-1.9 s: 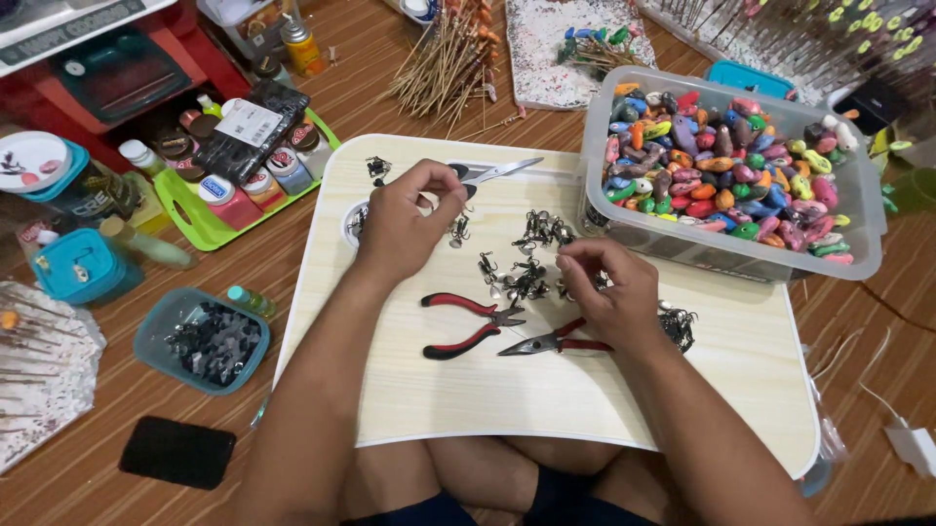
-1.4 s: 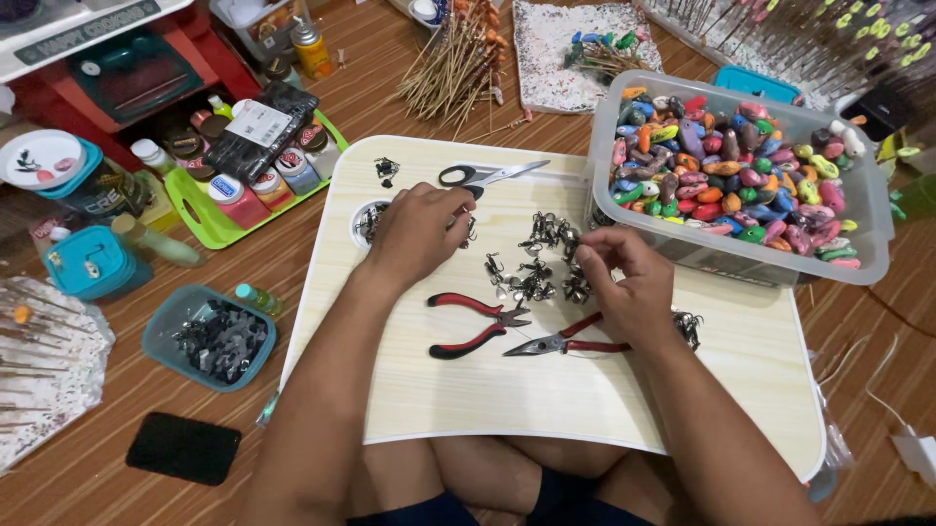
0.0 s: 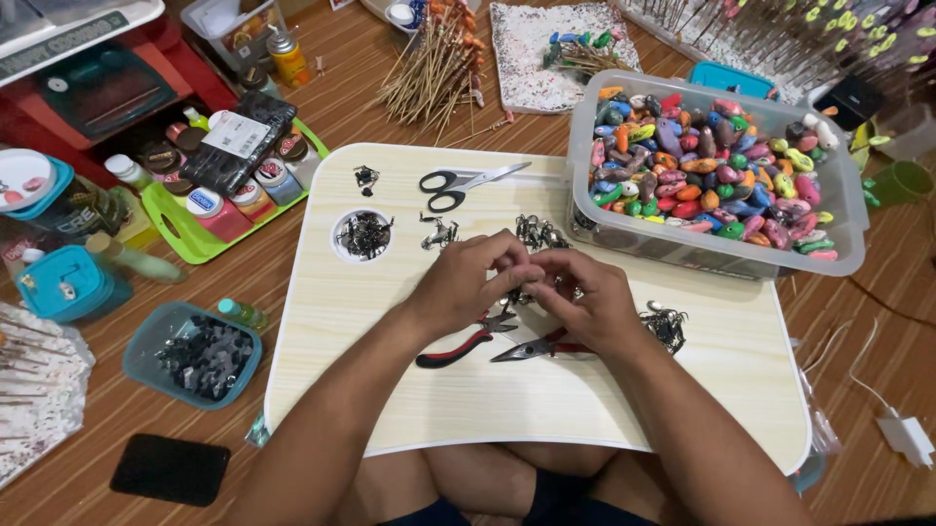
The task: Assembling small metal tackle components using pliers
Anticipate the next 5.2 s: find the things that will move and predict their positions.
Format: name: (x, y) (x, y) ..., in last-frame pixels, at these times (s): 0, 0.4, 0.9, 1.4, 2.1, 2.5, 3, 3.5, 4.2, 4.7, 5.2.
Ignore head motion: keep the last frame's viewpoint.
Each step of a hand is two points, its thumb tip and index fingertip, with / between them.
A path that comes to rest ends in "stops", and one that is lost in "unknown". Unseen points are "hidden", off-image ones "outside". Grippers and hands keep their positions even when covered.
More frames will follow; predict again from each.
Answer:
small metal hook with spinner blade: (528, 278) (538, 268) (526, 260) (516, 257) (496, 248) hidden hidden hidden hidden hidden hidden
small metal hook with spinner blade: hidden hidden hidden hidden hidden (493, 243) (502, 237) (497, 251) (541, 266) (537, 269) (522, 265)
left hand: (533, 274)/(526, 272) (530, 260)/(540, 250) (515, 246)/(524, 230) (507, 236)/(513, 222) (481, 213)/(491, 204) (447, 201)/(455, 191) (498, 249)/(495, 231) (491, 248)/(490, 242) (531, 263)/(543, 252) (533, 258)/(543, 243) (516, 243)/(526, 227)
right hand: (530, 291)/(531, 263) (535, 278)/(544, 273) (527, 295)/(534, 257) (530, 294)/(532, 253) (540, 283)/(540, 245) (580, 249)/(588, 220) (577, 251)/(585, 224) (556, 261)/(559, 233) (548, 270)/(545, 261) (544, 284)/(553, 276) (537, 287)/(549, 277)

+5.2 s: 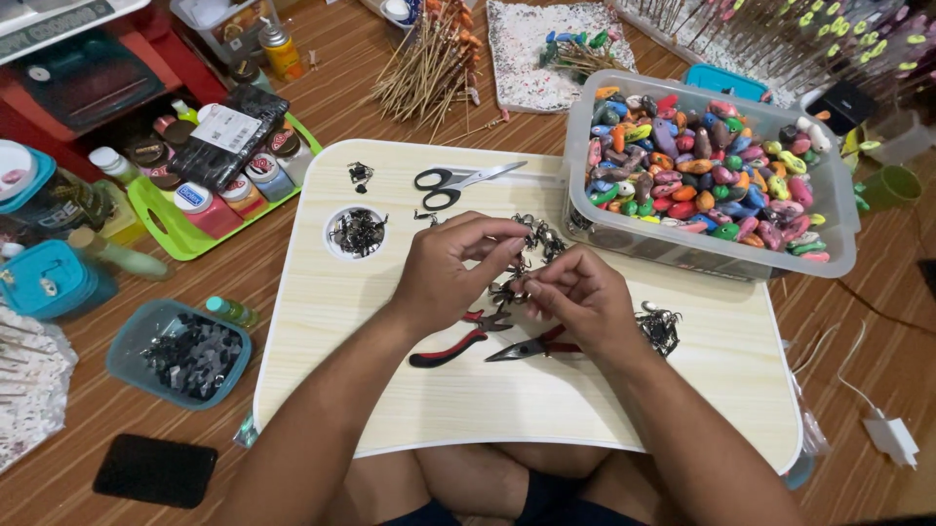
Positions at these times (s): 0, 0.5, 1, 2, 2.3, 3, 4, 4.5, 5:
small metal hook with spinner blade: (519, 266) (479, 234) hidden hidden hidden hidden hidden hidden hidden
small metal hook with spinner blade: hidden hidden hidden (517, 254) (518, 249) (539, 253) (548, 254) (543, 251) (537, 259)
left hand: (514, 244)/(524, 228) (473, 207)/(481, 194) (451, 228)/(459, 210) (516, 247)/(511, 246) (511, 250)/(508, 246) (525, 256)/(531, 250) (530, 259)/(532, 250) (526, 252)/(531, 245) (526, 258)/(525, 249)
right hand: (534, 288)/(546, 278) (546, 273)/(561, 265) (571, 253)/(584, 245) (568, 254)/(579, 245) (563, 254)/(573, 239) (553, 259)/(557, 236) (565, 254)/(570, 242) (555, 262)/(559, 234) (551, 270)/(552, 256)

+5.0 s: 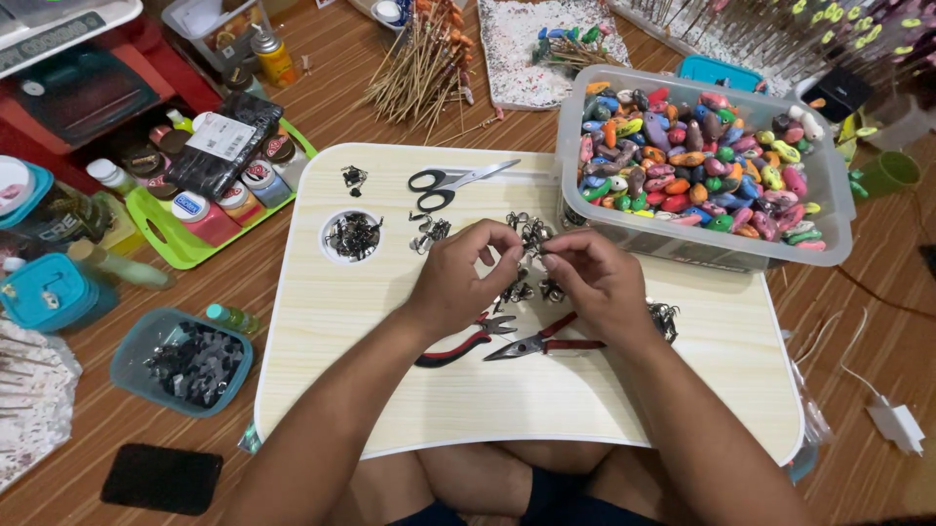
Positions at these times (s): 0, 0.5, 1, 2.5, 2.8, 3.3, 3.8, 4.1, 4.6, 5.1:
right hand: (547, 265)/(548, 251) (556, 265)/(552, 255) (551, 270)/(554, 255) (554, 277)/(561, 263) (564, 264)/(566, 253) (555, 271)/(566, 260) (558, 274)/(568, 263) (553, 267)/(569, 254) (553, 272)/(555, 260) (556, 267)/(556, 258)

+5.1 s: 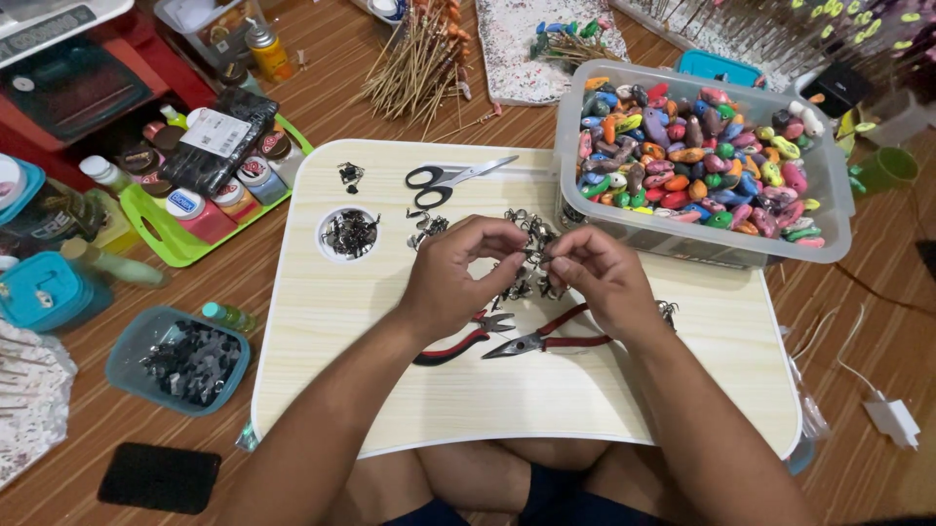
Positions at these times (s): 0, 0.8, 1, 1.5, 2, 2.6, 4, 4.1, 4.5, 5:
left hand: (518, 259)/(522, 238) (520, 263)/(520, 242) (519, 266)/(524, 243) (518, 262)/(529, 236) (521, 261)/(525, 233) (527, 259)/(541, 234) (527, 266)/(538, 238) (530, 268)/(533, 253) (529, 272)/(534, 258) (529, 258)/(525, 225)
right hand: (556, 263)/(555, 254) (563, 262)/(563, 248) (557, 264)/(561, 246) (544, 269)/(548, 255) (551, 270)/(553, 249) (542, 284)/(544, 241) (557, 265)/(579, 240) (558, 264)/(579, 241) (558, 271)/(577, 246) (559, 264)/(572, 247)

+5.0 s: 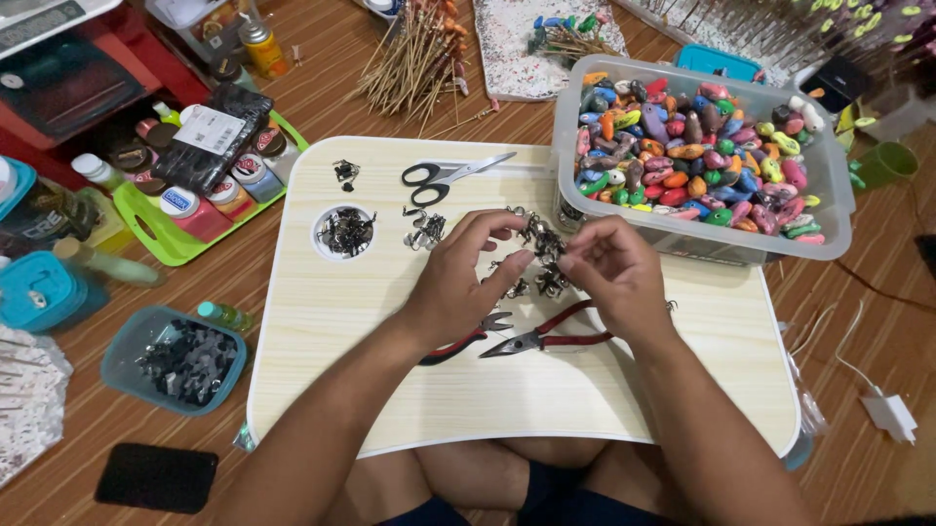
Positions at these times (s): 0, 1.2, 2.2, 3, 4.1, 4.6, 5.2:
left hand: (527, 256)/(524, 222) (523, 255)/(531, 242) (528, 266)/(532, 242) (520, 249)/(523, 242) (527, 259)/(540, 231) (521, 251)/(530, 238) (524, 259)/(526, 248)
right hand: (558, 262)/(571, 244) (552, 268)/(567, 257) (555, 269)/(572, 258) (560, 260)/(568, 247) (561, 255)/(561, 238) (543, 270)/(549, 250) (567, 257)/(567, 245)

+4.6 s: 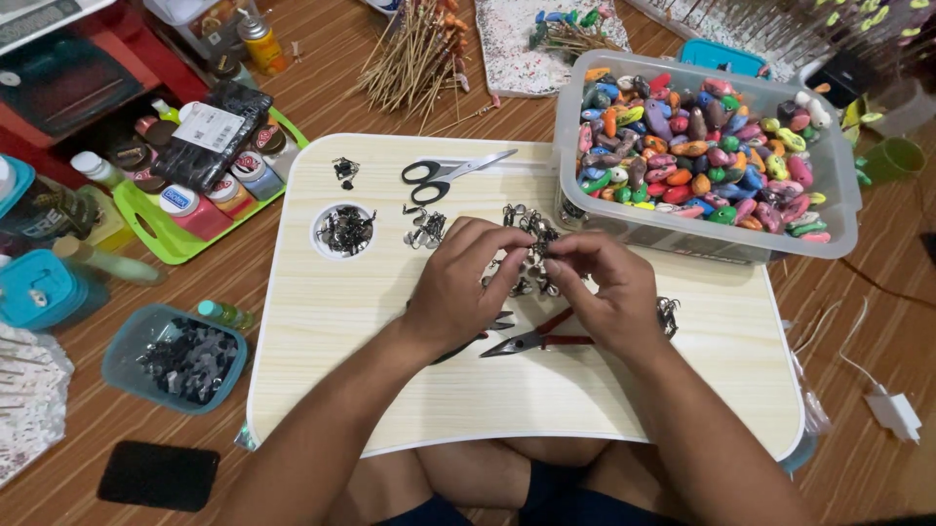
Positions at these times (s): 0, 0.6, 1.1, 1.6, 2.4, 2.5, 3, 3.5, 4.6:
left hand: (522, 250)/(532, 236) (526, 257)/(528, 246) (525, 259)/(532, 247) (527, 263)/(531, 256) (527, 264)/(536, 252) (527, 258)/(534, 246) (529, 261)/(538, 250) (528, 264)/(528, 257) (520, 254)/(525, 239)
right hand: (544, 268)/(551, 248) (569, 255)/(568, 243) (565, 258)/(564, 250) (560, 269)/(567, 256) (566, 260)/(569, 244) (564, 260)/(570, 237) (566, 263)/(571, 243) (552, 275)/(563, 241) (567, 260)/(565, 245)

